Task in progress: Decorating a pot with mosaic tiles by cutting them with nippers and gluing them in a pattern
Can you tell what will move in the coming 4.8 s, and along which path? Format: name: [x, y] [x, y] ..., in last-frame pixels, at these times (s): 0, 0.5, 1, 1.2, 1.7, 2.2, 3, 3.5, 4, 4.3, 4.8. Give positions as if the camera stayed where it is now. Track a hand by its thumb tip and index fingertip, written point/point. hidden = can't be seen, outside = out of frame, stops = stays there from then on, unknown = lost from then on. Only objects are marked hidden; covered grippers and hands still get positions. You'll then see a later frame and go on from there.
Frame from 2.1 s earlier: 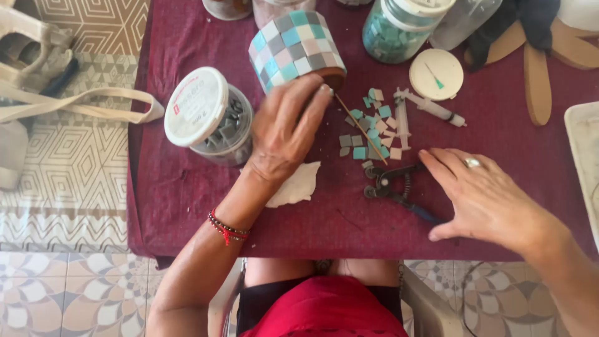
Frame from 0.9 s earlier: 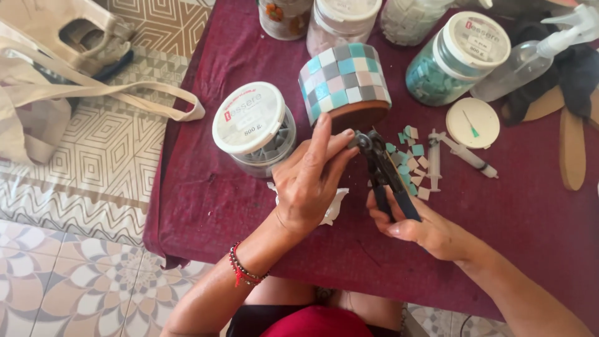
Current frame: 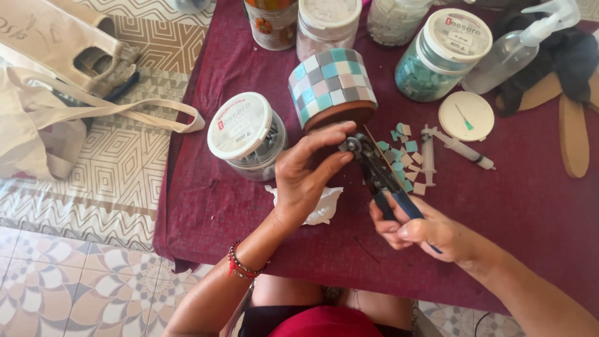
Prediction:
blue-handled tile nippers: [379, 178] [379, 180] [382, 181] [383, 181] [382, 180] [382, 183] [410, 154] [387, 170] [384, 172] [382, 176] [379, 178]
left hand: [353, 155]/[345, 133] [347, 158]/[340, 148] [350, 157]/[343, 147] [351, 157]/[344, 147] [351, 157]/[344, 147] [333, 142]/[334, 144] [352, 154]/[348, 146] [349, 151]/[349, 134] [345, 147]/[343, 136] stops
right hand: [400, 238]/[372, 220] [397, 244]/[369, 223] [399, 243]/[371, 223] [401, 243]/[376, 224] [399, 240]/[380, 225] [417, 236]/[392, 238] [417, 214]/[398, 203] [400, 231]/[373, 212] [395, 234]/[370, 215] [394, 237]/[367, 217] [390, 238]/[364, 216]

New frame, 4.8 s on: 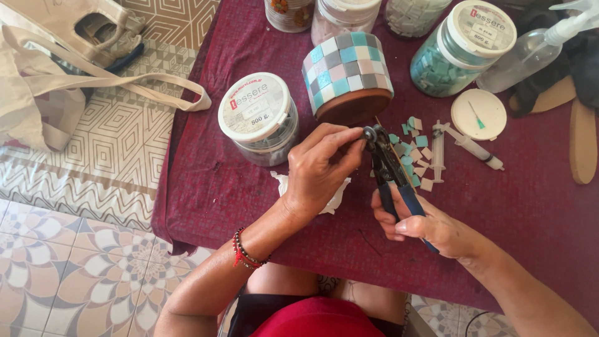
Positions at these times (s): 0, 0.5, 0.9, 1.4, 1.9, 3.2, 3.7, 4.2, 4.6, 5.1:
blue-handled tile nippers: [388, 171] [392, 171] [390, 172] [391, 172] [391, 172] [391, 176] [390, 177] [390, 176] [396, 170] [399, 162]
left hand: [360, 137]/[362, 127] [364, 140]/[362, 127] [366, 140]/[363, 130] [365, 141]/[365, 130] [365, 141]/[365, 130] [370, 147]/[367, 133] [370, 145]/[369, 133] [370, 143]/[369, 135] [363, 142]/[366, 133] [361, 142]/[365, 130]
right hand: [397, 232]/[370, 209] [403, 236]/[378, 215] [402, 237]/[375, 213] [404, 237]/[378, 216] [405, 236]/[380, 214] [400, 245]/[363, 216] [400, 249]/[362, 217] [395, 239]/[366, 219] [400, 233]/[376, 209] [407, 222]/[384, 199]

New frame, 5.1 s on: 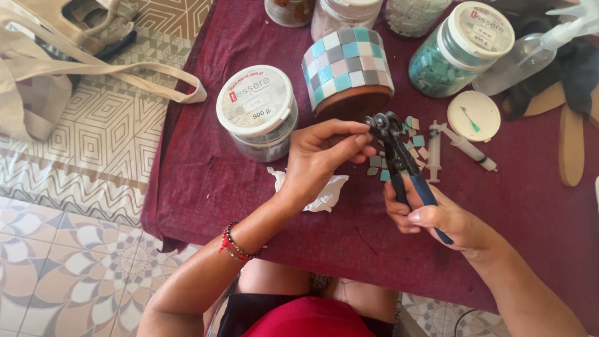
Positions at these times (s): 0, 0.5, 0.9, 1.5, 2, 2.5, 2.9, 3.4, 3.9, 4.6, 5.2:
blue-handled tile nippers: [401, 161] [405, 168] [402, 175] [402, 171] [405, 168] [400, 176] [399, 175] [396, 178] stops
small grey mosaic tile: [371, 132] [376, 145] [380, 151] [372, 143] [375, 145] [371, 148] [373, 150] [367, 148] stops
left hand: [364, 140]/[368, 127] [373, 148]/[371, 143] [377, 153]/[378, 144] [369, 146]/[372, 140] [372, 151]/[376, 142] [370, 149]/[364, 146] [370, 152]/[366, 148] [365, 150]/[363, 145] stops
right hand: [409, 221]/[384, 197] [416, 222]/[395, 209] [414, 231]/[386, 209] [414, 231]/[387, 208] [417, 229]/[389, 205] [418, 231]/[394, 214] [416, 229]/[390, 210] [412, 235]/[383, 212] [413, 231]/[387, 214] [416, 239]/[382, 215] [417, 242]/[393, 225]

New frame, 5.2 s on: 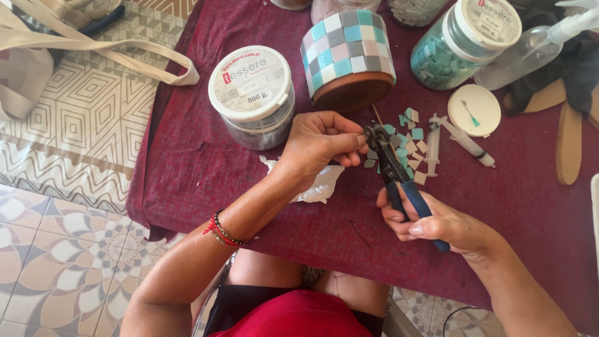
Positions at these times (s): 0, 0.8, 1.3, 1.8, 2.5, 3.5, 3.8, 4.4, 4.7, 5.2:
right hand: [414, 236]/[390, 218] [409, 233]/[392, 220] [413, 235]/[379, 209] [414, 240]/[377, 212] [408, 233]/[382, 210] [419, 233]/[379, 206] [415, 225]/[384, 210] [416, 219]/[389, 208] [417, 227]/[383, 209] [414, 226]/[381, 208]

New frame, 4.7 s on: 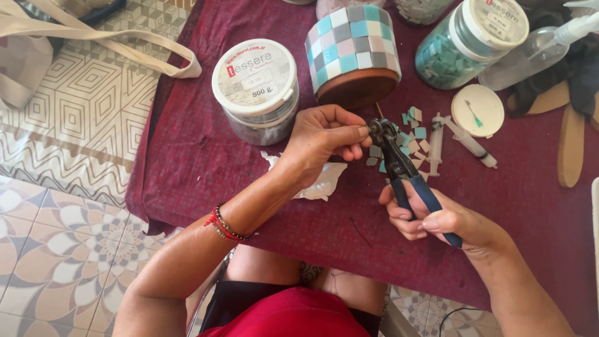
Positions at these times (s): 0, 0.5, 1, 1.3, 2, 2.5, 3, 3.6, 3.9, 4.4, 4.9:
blue-handled tile nippers: [401, 167] [398, 165] [398, 165] [399, 165] [381, 181] [383, 201] stops
small grey mosaic tile: [369, 130] [368, 131] [367, 129] [367, 129] hidden hidden [399, 138] [370, 80] [363, 77] stops
left hand: [367, 131]/[362, 127] [365, 131]/[361, 128] [365, 128]/[361, 126] [363, 130]/[361, 126] [364, 122]/[369, 111] [358, 144]/[357, 129] [386, 148]/[391, 142] [348, 117]/[354, 81] [339, 122]/[358, 105] [352, 114]/[362, 107] [354, 115]/[364, 113]
right hand: [419, 226]/[385, 207] [416, 225]/[383, 207] [416, 220]/[384, 206] [412, 216]/[387, 205] [398, 234]/[400, 206] [396, 257]/[416, 177] [397, 150]/[399, 132] [370, 89]/[370, 82] [365, 75]/[365, 72] [365, 81]/[366, 69] [369, 79]/[367, 71]

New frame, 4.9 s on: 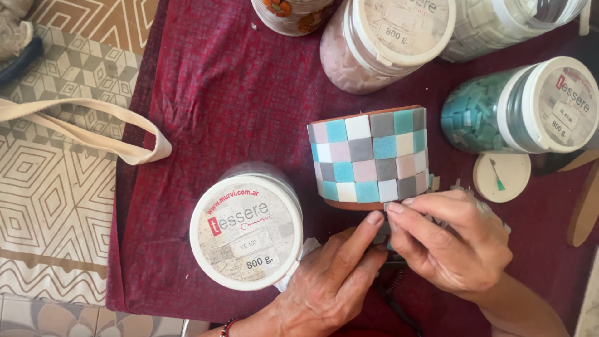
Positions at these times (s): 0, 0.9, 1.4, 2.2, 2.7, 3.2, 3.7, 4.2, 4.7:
left hand: [370, 257]/[381, 246] [366, 260]/[380, 252] [389, 320]/[391, 291] [340, 310]/[391, 322] outside/[358, 334] outside [399, 267]/[399, 266] [387, 228]/[393, 228] [371, 280]/[381, 276]
right hand: [393, 217]/[392, 206] [396, 218]/[449, 234] [432, 316]/[431, 264] [417, 312]/[424, 262] outside outside outside/[422, 311] [422, 331]/[432, 315] [375, 309]/outside

